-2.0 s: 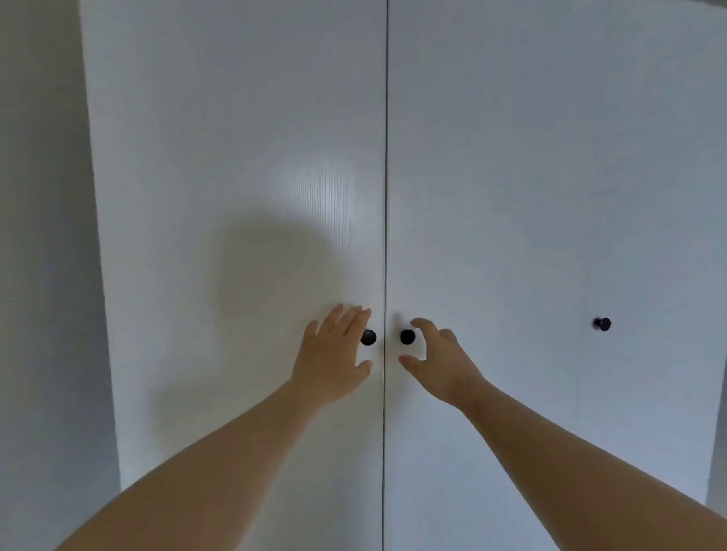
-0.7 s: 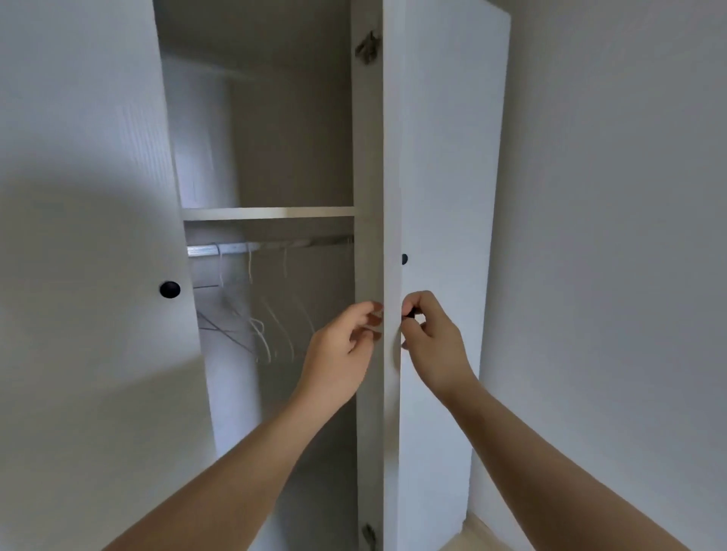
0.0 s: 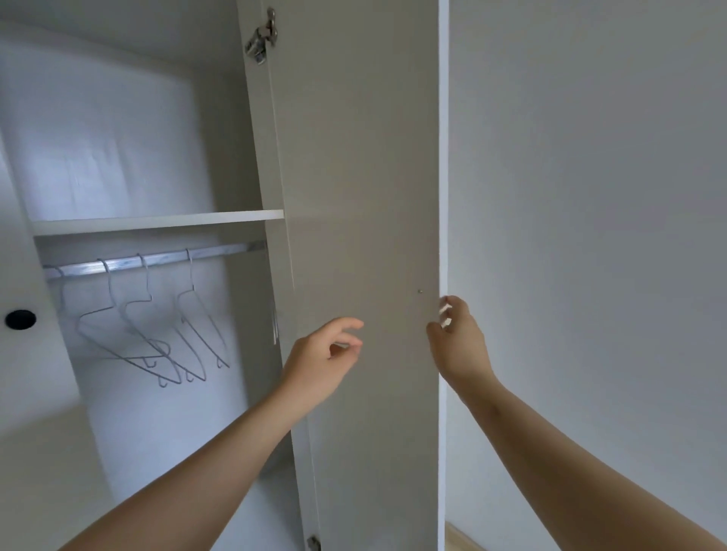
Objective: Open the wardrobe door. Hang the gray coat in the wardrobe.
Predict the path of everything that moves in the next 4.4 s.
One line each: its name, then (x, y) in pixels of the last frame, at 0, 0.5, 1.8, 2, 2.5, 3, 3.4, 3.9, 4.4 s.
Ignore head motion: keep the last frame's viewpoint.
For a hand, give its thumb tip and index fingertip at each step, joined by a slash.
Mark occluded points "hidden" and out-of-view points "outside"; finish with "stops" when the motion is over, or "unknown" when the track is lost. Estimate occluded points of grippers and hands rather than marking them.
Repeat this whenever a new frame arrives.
white wardrobe door with black knob (right-hinged): (366, 273) (309, 367) stops
white wardrobe door with black knob (left-hinged): (28, 375) (28, 375) outside outside hidden hidden hidden hidden hidden
left hand: (351, 347)/(365, 327) (191, 338)/(204, 325) outside outside unknown
right hand: (436, 324)/(437, 296) (281, 328)/(281, 311) (80, 404)/(64, 394) outside unknown

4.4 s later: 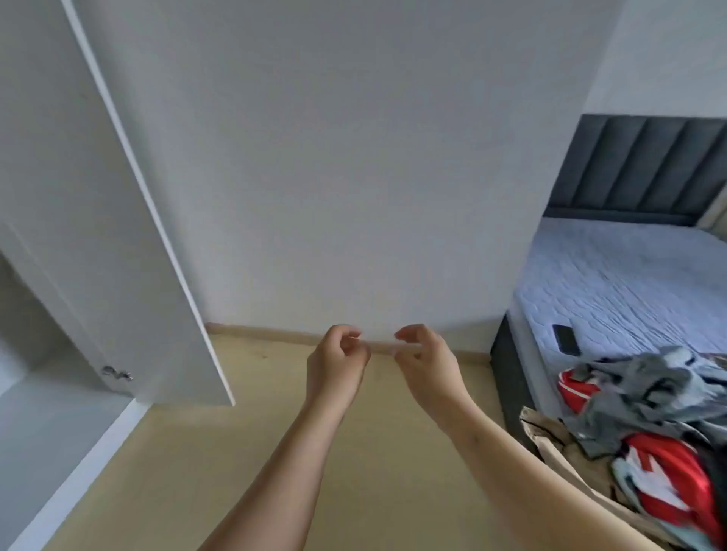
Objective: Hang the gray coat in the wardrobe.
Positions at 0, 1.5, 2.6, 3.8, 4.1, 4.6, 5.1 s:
gray collared coat: (653, 392) (653, 392) (653, 392) (690, 417) (719, 414) outside outside
left hand: (363, 342)/(363, 330) (630, 402)/(635, 400) (712, 406)/outside (704, 416)/(693, 402) outside outside outside
right hand: (399, 349)/(393, 332) (674, 439)/(673, 431) outside outside outside outside outside

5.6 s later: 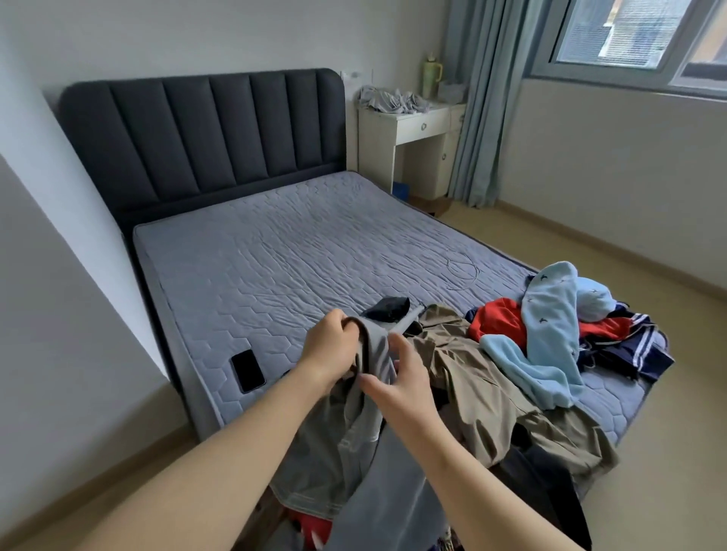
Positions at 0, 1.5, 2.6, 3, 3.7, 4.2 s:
gray collared coat: (363, 443) (131, 467) hidden hidden hidden hidden
left hand: (345, 319)/(346, 333) (25, 328)/(40, 346) unknown
right hand: (357, 375)/(381, 331) (169, 353)/(126, 348) unknown

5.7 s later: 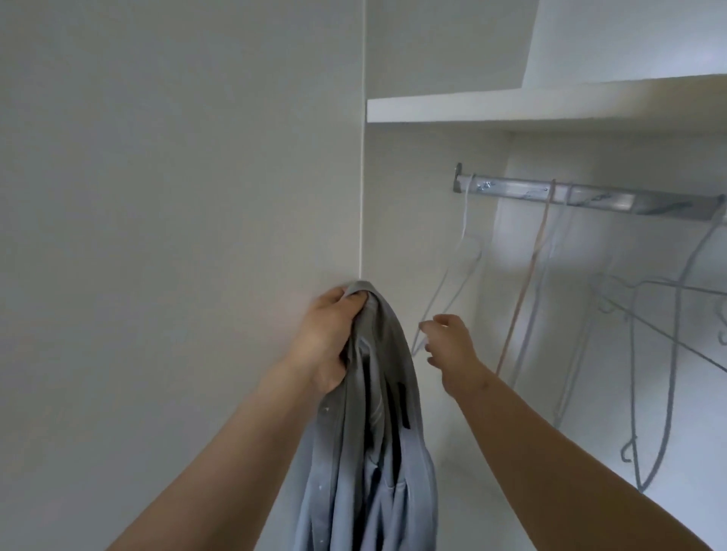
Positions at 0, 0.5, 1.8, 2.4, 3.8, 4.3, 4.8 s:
gray collared coat: (373, 432) (374, 419) outside outside outside outside outside
white wire hanger: (451, 284) (451, 268) (421, 463) (489, 550) outside outside outside
left hand: (362, 292)/(376, 297) (360, 293)/(374, 294) (374, 425)/(385, 373) (492, 467)/(518, 496) (323, 415)/(341, 410) outside outside
right hand: (421, 323)/(428, 317) (431, 291)/(430, 297) outside outside unknown

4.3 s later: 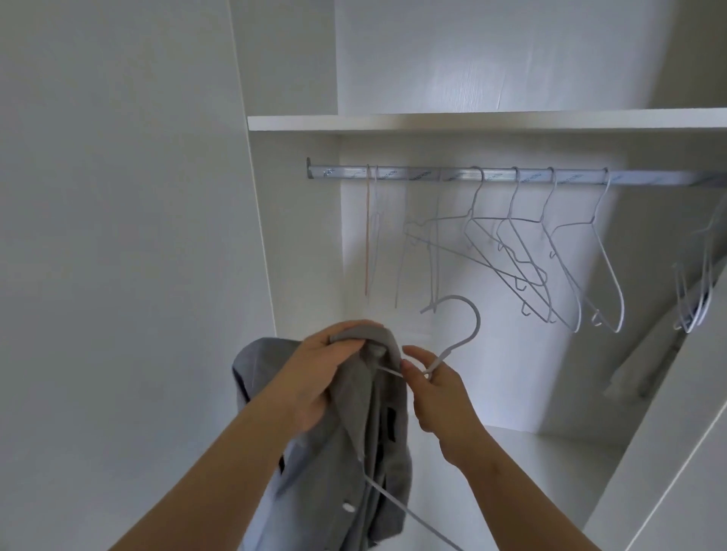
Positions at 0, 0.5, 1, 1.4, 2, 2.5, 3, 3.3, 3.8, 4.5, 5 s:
gray collared coat: (335, 449) (321, 461) (322, 458) (291, 442) (248, 422) (281, 447) (334, 444) (356, 448) (347, 443) (362, 445) (383, 456)
white wire hanger: (392, 415) (390, 405) (383, 346) (358, 310) (299, 266) (268, 306) (331, 353) (364, 375) (378, 330) (379, 330) (399, 334)
left hand: (361, 338)/(384, 335) (368, 358)/(360, 343) (346, 320)/(353, 309) (313, 281)/(316, 271) (245, 242)/(246, 235) (214, 276)/(224, 273) (288, 313)/(304, 320) (338, 318)/(336, 319) (347, 308)/(340, 308) (345, 312)/(339, 296) (335, 356)/(325, 366)
right hand: (400, 355)/(391, 353) (384, 344)/(385, 371) (431, 345)/(431, 348) (344, 404)/(340, 386) (328, 433)/(316, 440) (397, 358)/(391, 370) (469, 367)/(487, 387) (486, 362)/(488, 376) (422, 356)/(428, 352) (402, 297)/(412, 344) (433, 303)/(441, 347)

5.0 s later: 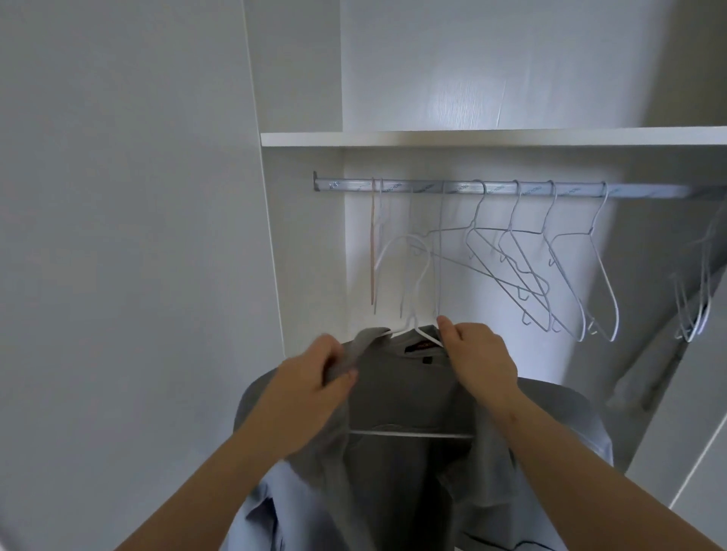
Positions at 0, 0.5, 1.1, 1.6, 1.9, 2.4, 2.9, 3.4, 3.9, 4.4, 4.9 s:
gray collared coat: (398, 460) (387, 462) (390, 457) (377, 440) (381, 440) (400, 431) (358, 371) (336, 284) (332, 278) (324, 283) (333, 299)
white wire hanger: (411, 341) (390, 349) (393, 349) (380, 320) (386, 321) (370, 321) (344, 267) (337, 198) (328, 206) stops
left hand: (351, 361)/(342, 371) (360, 340)/(369, 338) (355, 314)/(362, 342) (355, 305)/(344, 316) (364, 301)/(358, 307) (348, 305)/(348, 295) (303, 280)/(305, 278) (311, 228)/(316, 227) (312, 230)/(316, 224) (308, 252)/(302, 240) (306, 273)/(314, 269)
right hand: (443, 311)/(451, 354) (414, 311)/(428, 351) (422, 321)/(413, 339) (435, 313)/(426, 338) (433, 323)/(439, 363) (410, 370)/(403, 385) (354, 304)/(345, 311) (344, 227)/(336, 228) (332, 227)/(323, 237) (324, 250)/(313, 248) (335, 267)/(331, 267)

